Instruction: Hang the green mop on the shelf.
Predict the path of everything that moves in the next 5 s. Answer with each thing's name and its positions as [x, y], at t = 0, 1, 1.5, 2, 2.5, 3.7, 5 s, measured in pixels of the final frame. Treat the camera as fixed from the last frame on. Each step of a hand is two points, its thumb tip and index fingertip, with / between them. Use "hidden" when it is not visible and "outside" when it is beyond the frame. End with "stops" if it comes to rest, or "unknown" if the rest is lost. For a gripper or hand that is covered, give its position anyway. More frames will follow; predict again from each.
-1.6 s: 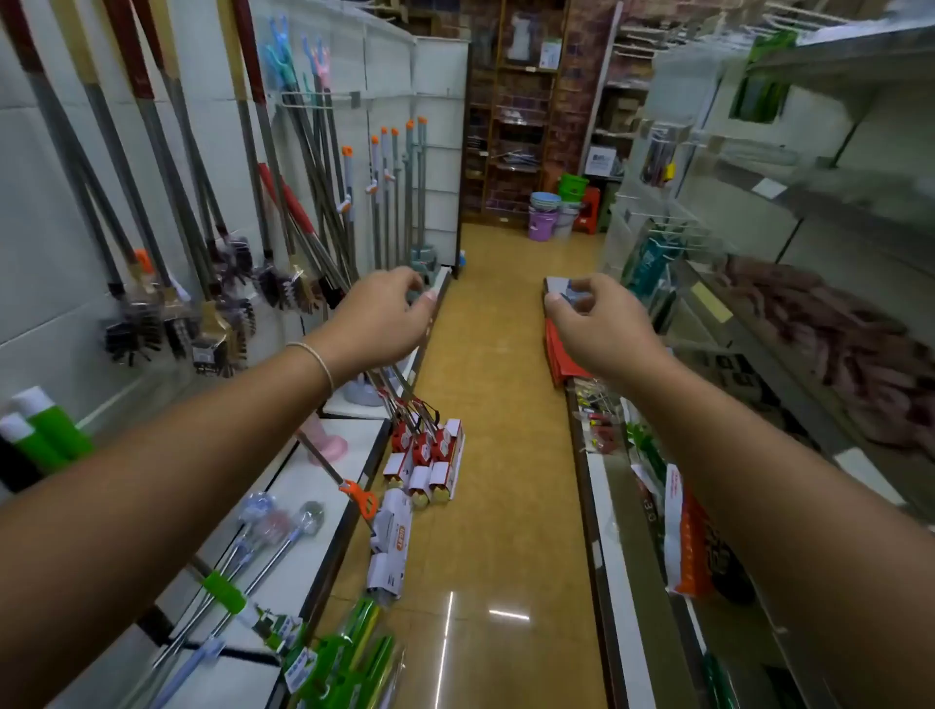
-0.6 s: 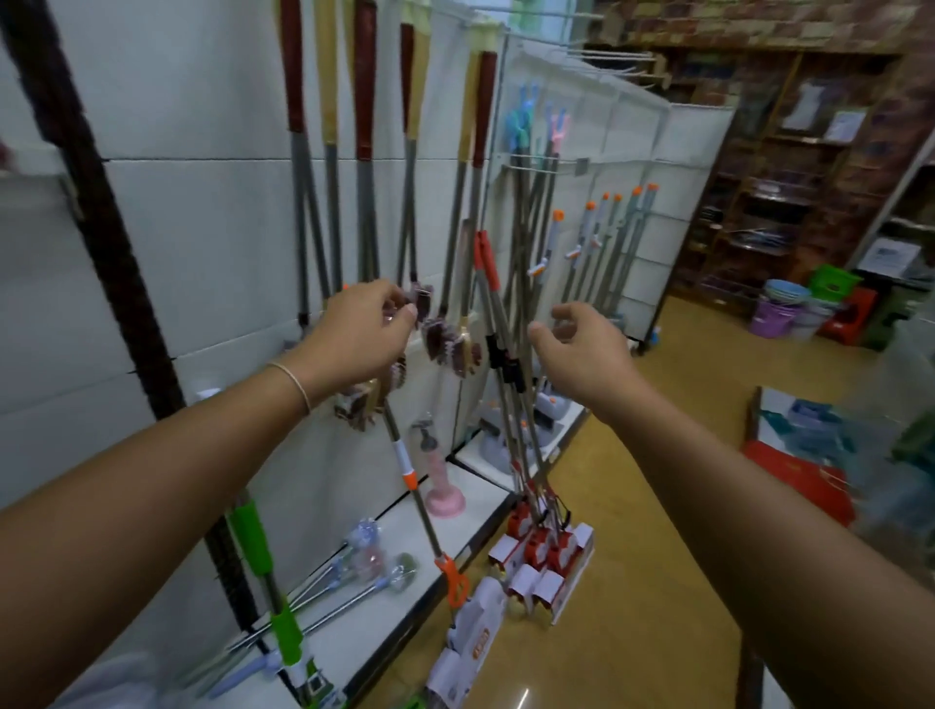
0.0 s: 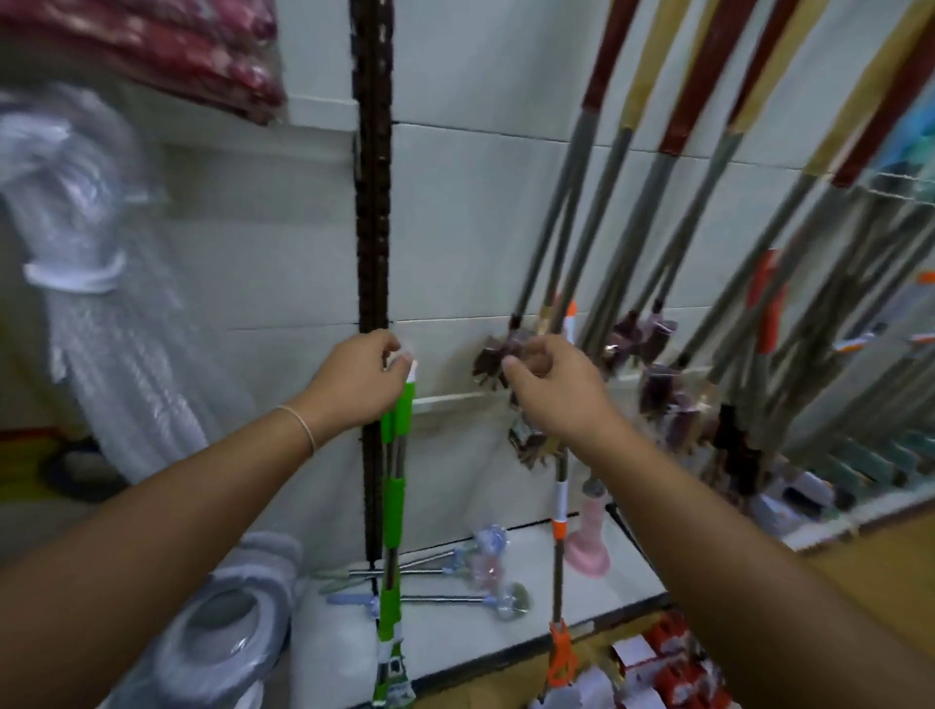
green sponge mop: [394, 512] [394, 512] [391, 520] [386, 575] [397, 633] outside outside
left hand: [407, 355]/[398, 355] [378, 509]/[374, 514] [370, 534]/[365, 540] [396, 595]/[389, 577] [410, 658]/[413, 641] outside outside
right hand: [508, 356]/[518, 351] [402, 472]/[415, 471] [387, 480]/[395, 484] [381, 543]/[388, 539] [395, 610]/[394, 591] outside outside

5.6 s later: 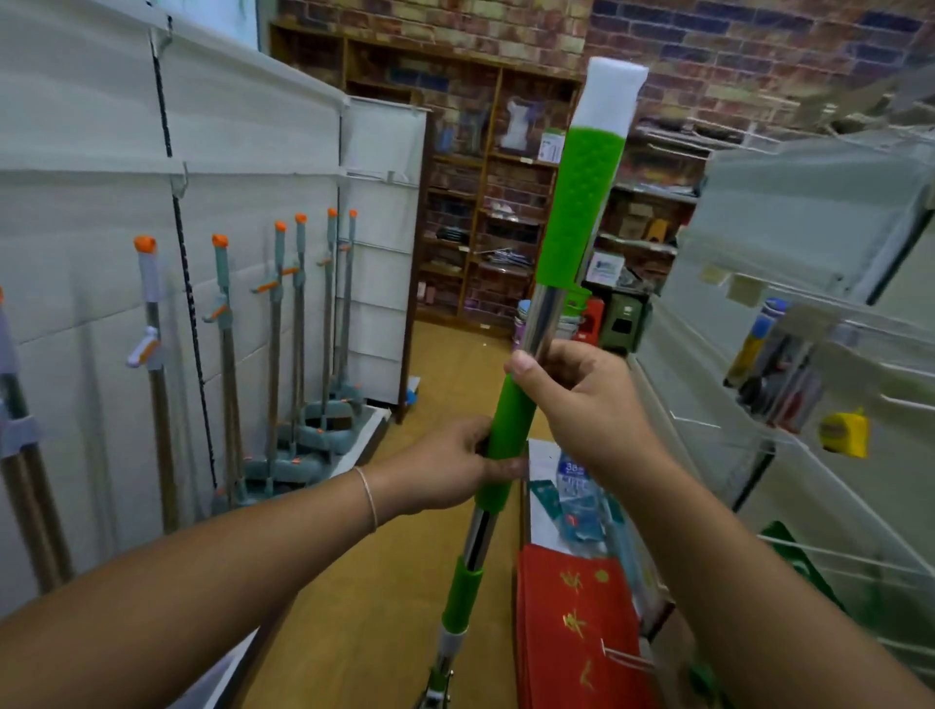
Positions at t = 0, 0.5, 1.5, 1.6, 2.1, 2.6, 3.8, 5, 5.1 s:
green sponge mop: [505, 439] [494, 373] [536, 295] [543, 291] [581, 281] [612, 265] [665, 233] [686, 245] [688, 249]
left hand: [531, 458]/[528, 451] [507, 374]/[502, 369] [549, 270]/[552, 269] [557, 268]/[560, 267] [594, 254]/[599, 259] [639, 245]/[643, 245] [719, 205]/[724, 206] [743, 214]/[748, 215] [744, 219]/[746, 220]
right hand: [514, 353]/[511, 370] [494, 291]/[497, 300] [547, 221]/[550, 234] [554, 218]/[555, 227] [591, 223]/[594, 228] [637, 215]/[642, 221] [721, 169]/[721, 172] [744, 177]/[745, 185] [747, 183]/[748, 191]

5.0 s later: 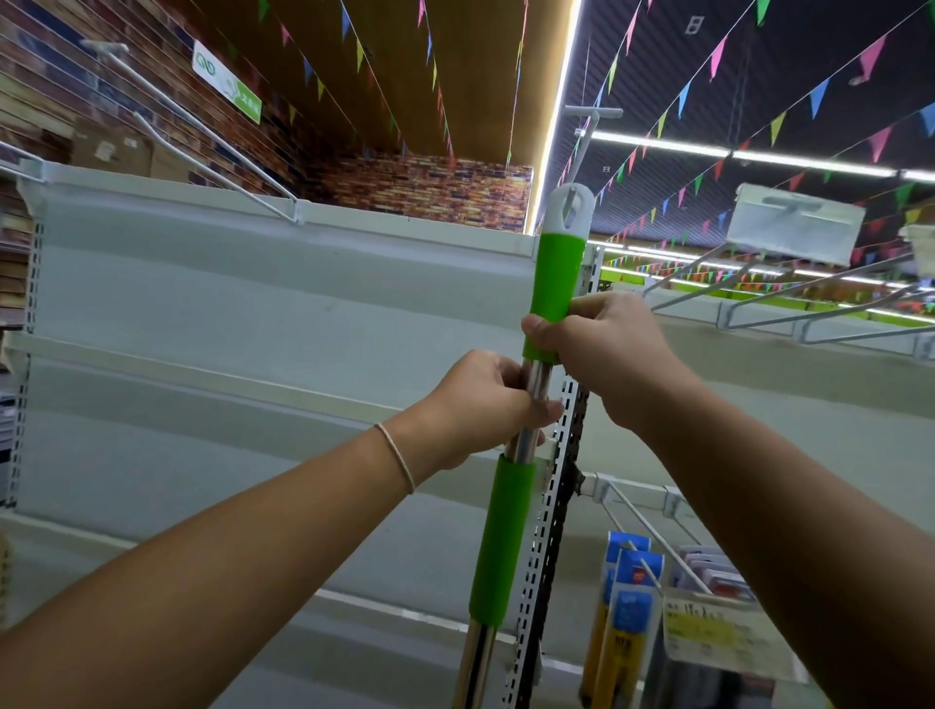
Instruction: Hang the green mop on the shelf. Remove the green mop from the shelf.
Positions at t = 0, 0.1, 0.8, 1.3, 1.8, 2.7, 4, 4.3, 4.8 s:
green sponge mop: [501, 541] [498, 546] [514, 492] [519, 483] [510, 500] hidden hidden hidden hidden
left hand: [555, 408]/[544, 404] [553, 418]/[541, 414] [551, 379]/[540, 391] [543, 388]/[537, 394] [578, 389]/[582, 394] unknown
right hand: [522, 319]/[530, 337] [518, 331]/[526, 348] [523, 330]/[529, 343] [520, 329]/[537, 346] [627, 382]/[632, 400] unknown

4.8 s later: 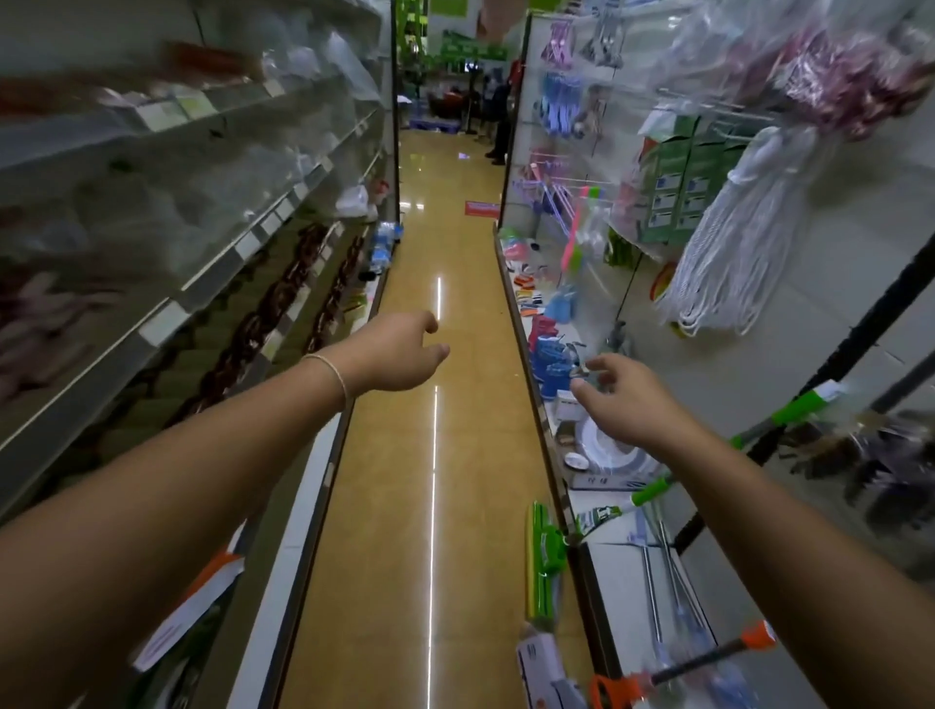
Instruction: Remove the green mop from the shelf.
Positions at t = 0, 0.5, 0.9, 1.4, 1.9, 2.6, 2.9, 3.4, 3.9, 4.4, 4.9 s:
green sponge mop: [716, 453] [716, 453] [716, 453] [716, 453] [716, 453] [705, 452] [672, 437] [633, 442] [624, 415] [614, 474] outside
left hand: [451, 341]/[434, 319] [510, 248]/[505, 245] [601, 266]/[601, 264] [689, 279]/[687, 282] [738, 343]/[748, 344] [722, 365]/[734, 369] [695, 391]/[701, 396] [658, 407]/[667, 415] [644, 382]/[645, 387] [643, 432]/[636, 441] outside
right hand: [569, 379]/[586, 362] [583, 267]/[602, 264] [677, 292]/[697, 301] [744, 316]/[761, 328] [780, 388]/[772, 392] [782, 392]/[787, 409] [735, 378]/[742, 391] [685, 368]/[693, 383] [676, 329]/[686, 345] [698, 300]/[723, 357] outside

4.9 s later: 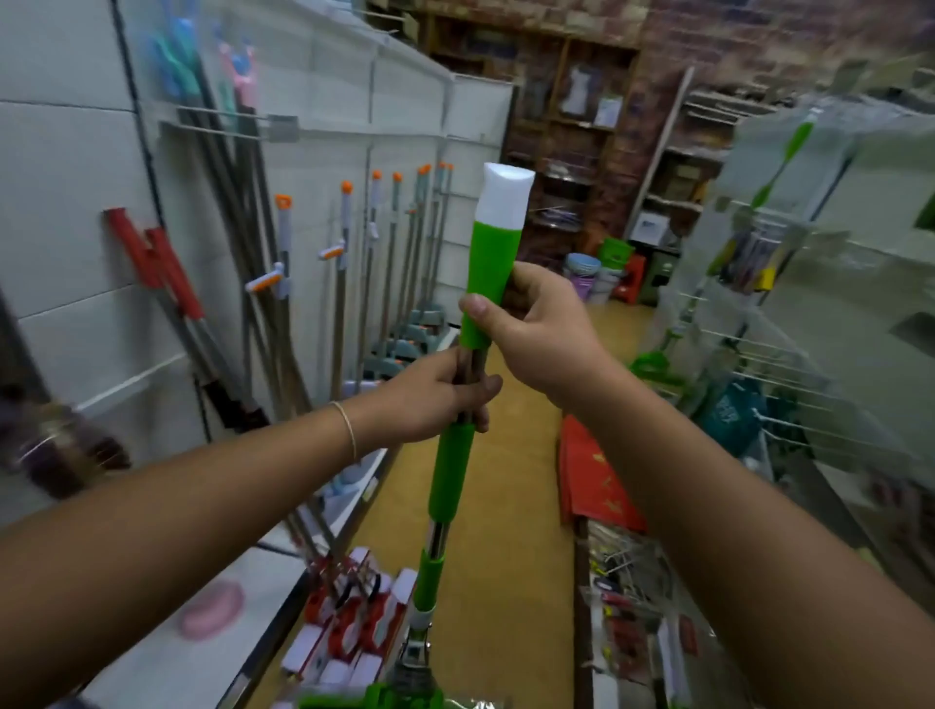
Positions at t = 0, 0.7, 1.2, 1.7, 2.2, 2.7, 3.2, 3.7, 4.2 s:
green sponge mop: [450, 468] [548, 354] [588, 315] [584, 286] [585, 252] [593, 237] [616, 227] [640, 216] [666, 207]
left hand: [499, 381]/[485, 397] [582, 298]/[582, 297] [621, 262]/[617, 264] [610, 247]/[598, 251] [600, 228]/[601, 226] [609, 209]/[609, 212] [632, 202]/[633, 201] [656, 190]/[657, 192] [686, 183]/[687, 179]
right hand: [468, 300]/[466, 289] [577, 212]/[581, 206] [614, 199]/[619, 204] [599, 196]/[604, 201] [600, 179]/[603, 173] [612, 175]/[615, 168] [633, 168]/[635, 165] [658, 163]/[659, 163] [689, 153]/[694, 155]

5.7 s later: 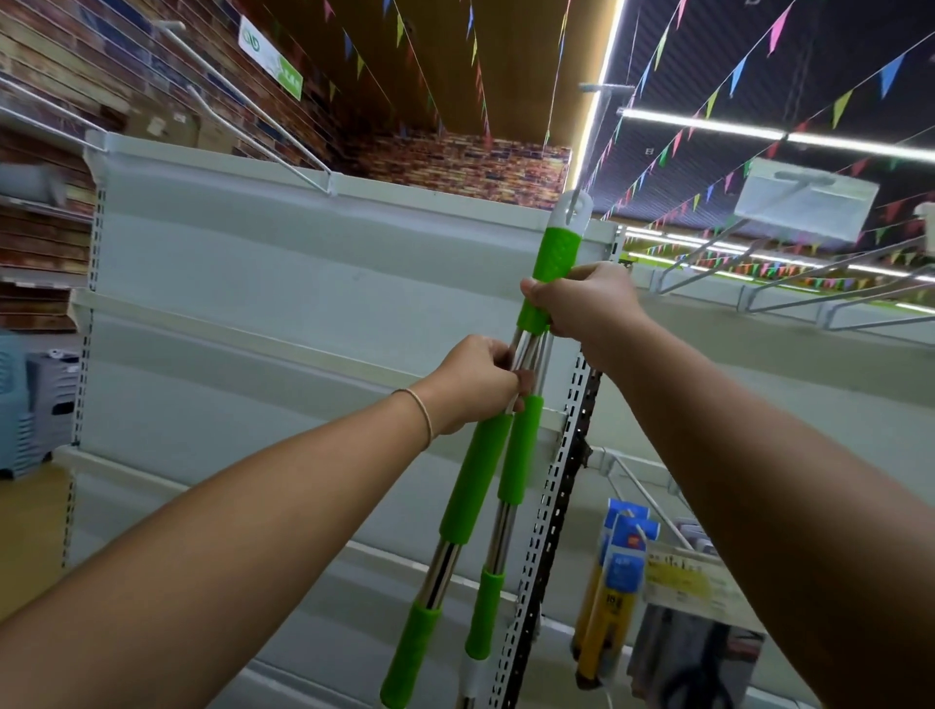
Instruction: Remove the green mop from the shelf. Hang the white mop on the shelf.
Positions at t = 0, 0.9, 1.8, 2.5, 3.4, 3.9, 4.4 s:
green sponge mop: [475, 477] [509, 454] [496, 492] hidden hidden hidden hidden
left hand: [526, 373]/[527, 377] [545, 365]/[532, 364] [530, 438]/[527, 434] outside unknown
right hand: [521, 279]/[545, 287] [527, 291]/[552, 302] [621, 384]/[640, 389] unknown

